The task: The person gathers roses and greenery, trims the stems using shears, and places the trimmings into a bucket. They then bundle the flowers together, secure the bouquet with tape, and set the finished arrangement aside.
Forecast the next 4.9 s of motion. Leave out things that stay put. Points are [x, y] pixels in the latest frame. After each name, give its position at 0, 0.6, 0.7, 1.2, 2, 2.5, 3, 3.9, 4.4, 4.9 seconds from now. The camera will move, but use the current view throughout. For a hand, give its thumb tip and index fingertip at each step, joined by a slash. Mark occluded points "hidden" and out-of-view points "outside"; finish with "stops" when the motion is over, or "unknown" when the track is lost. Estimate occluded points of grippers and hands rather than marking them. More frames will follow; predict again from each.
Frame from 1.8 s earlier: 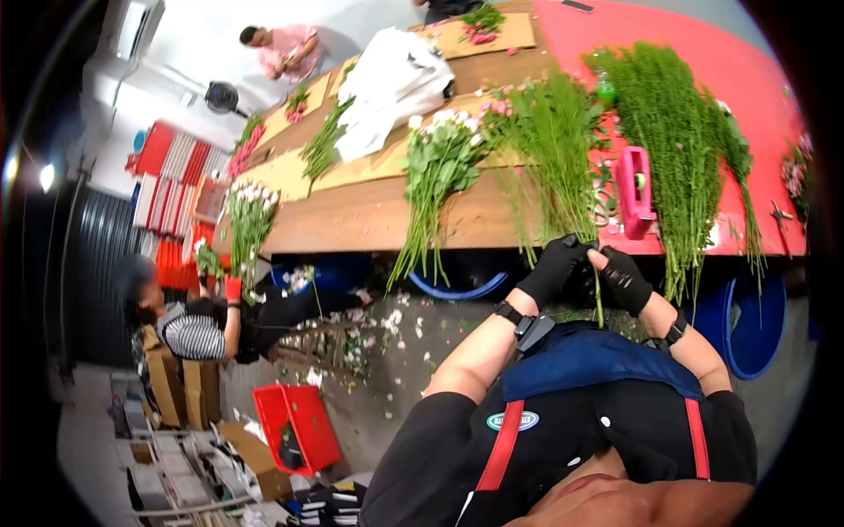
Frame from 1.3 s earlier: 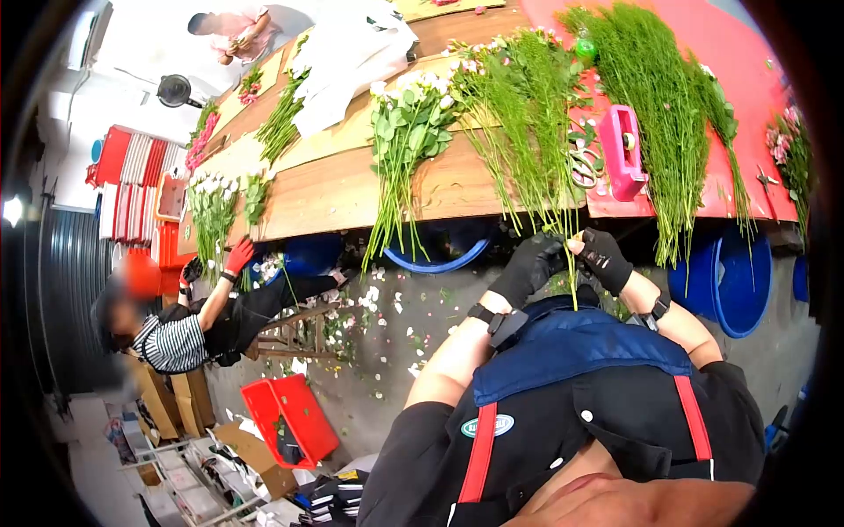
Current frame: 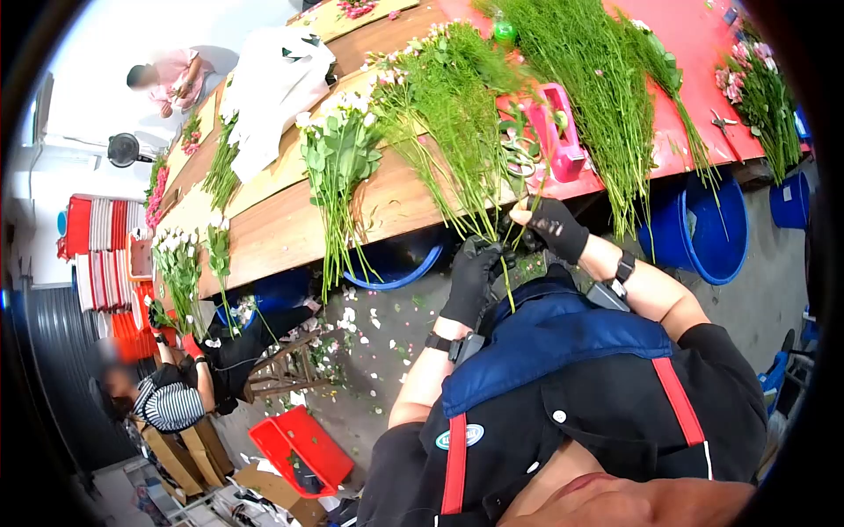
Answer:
bouquet of roses and greenery: [468, 178] [423, 185] [426, 191] [457, 195] [450, 196] [375, 230] [379, 249] [415, 207] [383, 213] [439, 202]
left hand: [495, 247]/[495, 241] [449, 253]/[447, 244] [454, 258]/[453, 245] [483, 278]/[483, 264] [465, 279]/[471, 276] [431, 269]/[433, 256] [415, 262]/[420, 252] [437, 244]/[443, 237] [405, 235]/[413, 226] [447, 228]/[472, 212]
right hand: [516, 217]/[517, 225] [653, 133]/[655, 136] [642, 142]/[642, 145] [493, 228]/[500, 231] [469, 217]/[473, 228] [426, 253]/[426, 250] [438, 263]/[438, 261] [436, 227]/[442, 225] [455, 252]/[454, 249] [501, 258]/[510, 249]

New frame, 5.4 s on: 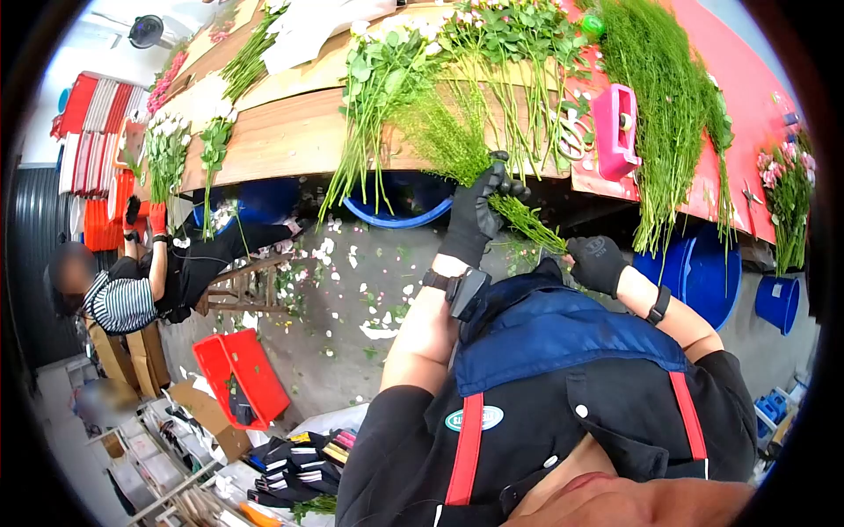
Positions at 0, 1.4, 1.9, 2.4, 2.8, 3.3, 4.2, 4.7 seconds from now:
bouquet of roses and greenery: [472, 169] [392, 108] [437, 59] [417, 70] [389, 74] [365, 76] [386, 64] [370, 82]
left hand: [492, 168]/[504, 170] [423, 108]/[437, 103] [460, 59]/[471, 55] [455, 101]/[453, 79] [421, 109]/[421, 86] [370, 82]/[378, 77] [414, 101]/[408, 73] [384, 96]/[396, 96]
right hand: [567, 263]/[574, 255] [562, 89]/[569, 95] [551, 102]/[554, 97] [482, 121]/[483, 109] [445, 133]/[452, 128] [497, 108]/[501, 112] [511, 80]/[512, 84] [537, 65]/[547, 73]

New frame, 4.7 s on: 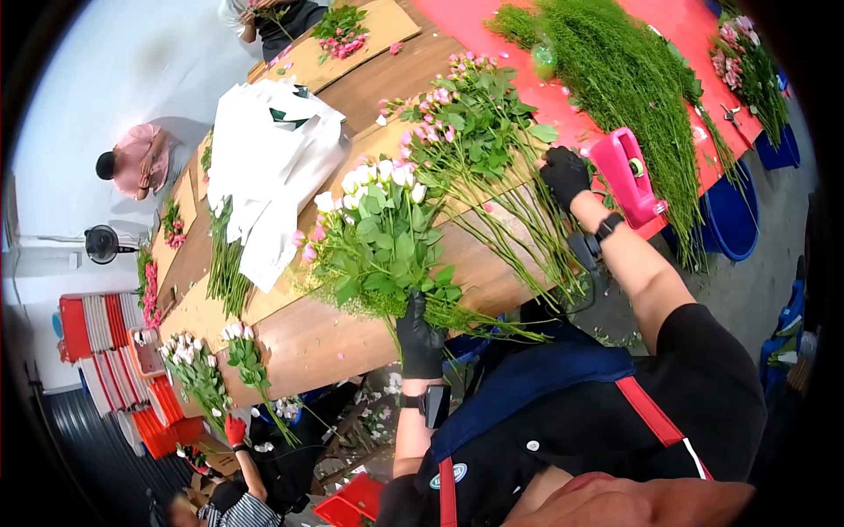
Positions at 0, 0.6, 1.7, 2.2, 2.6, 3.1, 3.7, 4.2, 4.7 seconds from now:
bouquet of roses and greenery: [393, 287] [400, 265] [323, 407] [323, 405] [332, 379] [333, 375] [324, 389] stops
left hand: [419, 298]/[426, 286] [448, 293]/[432, 271] [342, 406]/[353, 406] [340, 403]/[347, 393] [349, 382]/[359, 377] [358, 384]/[360, 372] [344, 394]/[356, 379] [339, 389]/[349, 398] [337, 385]/[347, 392]
right hand: [537, 163]/[546, 162] [560, 188]/[564, 187] [390, 322]/[411, 302] [426, 304]/[433, 293] [407, 366]/[406, 352] [402, 396]/[404, 394] [378, 411]/[379, 404] [400, 323]/[409, 306] [415, 316]/[426, 308]

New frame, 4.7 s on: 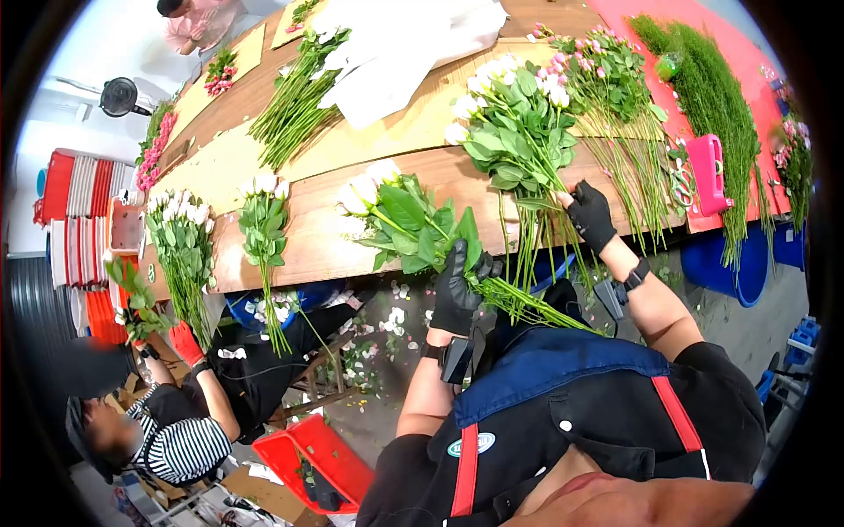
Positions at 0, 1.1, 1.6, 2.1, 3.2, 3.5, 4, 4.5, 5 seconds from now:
bouquet of roses and greenery: [435, 240] [527, 216] [665, 173] [717, 237] [717, 203] [742, 228] [751, 246] [757, 198] [774, 158]
left hand: [457, 243]/[470, 254] [552, 235]/[564, 224] [704, 275]/[702, 247] [738, 246]/[729, 238] [732, 218]/[726, 205] [745, 232]/[740, 220] [761, 259]/[753, 250] [770, 232]/[772, 222] [764, 243]/[767, 229]
right hand: [560, 195]/[567, 194] [597, 286]/[601, 275] [714, 247]/[713, 233] [739, 207]/[736, 211] [736, 227]/[730, 223] [769, 230]/[760, 225] [758, 251]/[754, 240] [776, 264]/[781, 246] [775, 196]/[779, 194]

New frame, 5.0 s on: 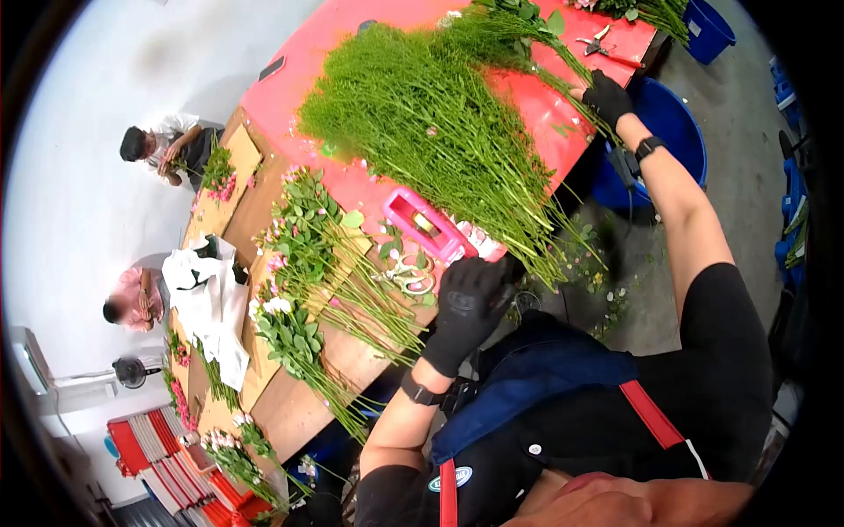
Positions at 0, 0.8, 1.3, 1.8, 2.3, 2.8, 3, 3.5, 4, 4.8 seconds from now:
bouquet of roses and greenery: hidden hidden hidden hidden [479, 209] [449, 220] [433, 220] [419, 248] [317, 398] [293, 402]
left hand: [510, 291]/[503, 265] [509, 275]/[502, 259] [508, 285]/[505, 272] [510, 279]/[509, 269] [472, 204]/[485, 193] [443, 232]/[449, 217] [434, 238]/[437, 217] [436, 277]/[440, 257] [318, 387]/[324, 375] [296, 399]/[302, 389]
right hand: [576, 94]/[588, 74] [526, 159]/[529, 165] [551, 142]/[553, 126] [536, 152]/[544, 149] [536, 260]/[533, 248] [505, 188]/[507, 181] [491, 205]/[497, 201] [507, 308]/[510, 298] [444, 391]/[448, 381] [320, 329]/[325, 326]

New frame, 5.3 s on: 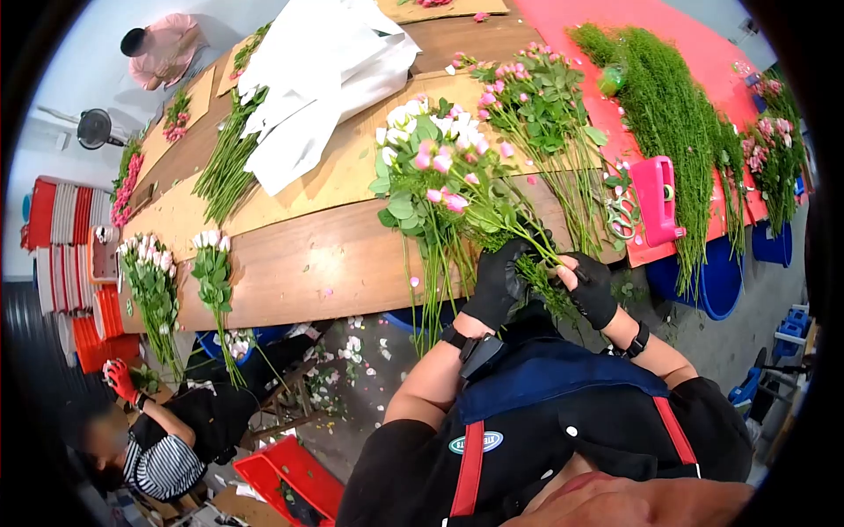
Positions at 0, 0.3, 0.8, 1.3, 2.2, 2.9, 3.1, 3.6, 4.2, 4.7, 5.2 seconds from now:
bouquet of roses and greenery: [491, 227] [501, 224] [469, 252] [367, 333] [410, 292] [424, 247] [427, 247] [427, 253] [425, 256] [421, 250] [395, 295]
left hand: [517, 243]/[528, 229] [529, 245]/[540, 232] [516, 277]/[517, 253] [388, 330]/[391, 316] [434, 279]/[439, 275] [450, 264]/[457, 256] [461, 267]/[469, 260] [442, 274]/[446, 269] [457, 277]/[460, 269] [451, 273]/[462, 261] [427, 303]/[437, 289]
right hand: [561, 268]/[556, 261] [569, 259]/[563, 255] [530, 271]/[533, 276] [451, 253]/[474, 252] [517, 244]/[516, 248] [511, 290]/[511, 282] [506, 283]/[508, 274] [522, 295]/[523, 287] [514, 297]/[507, 289] [520, 292]/[517, 287] [487, 312]/[491, 310]

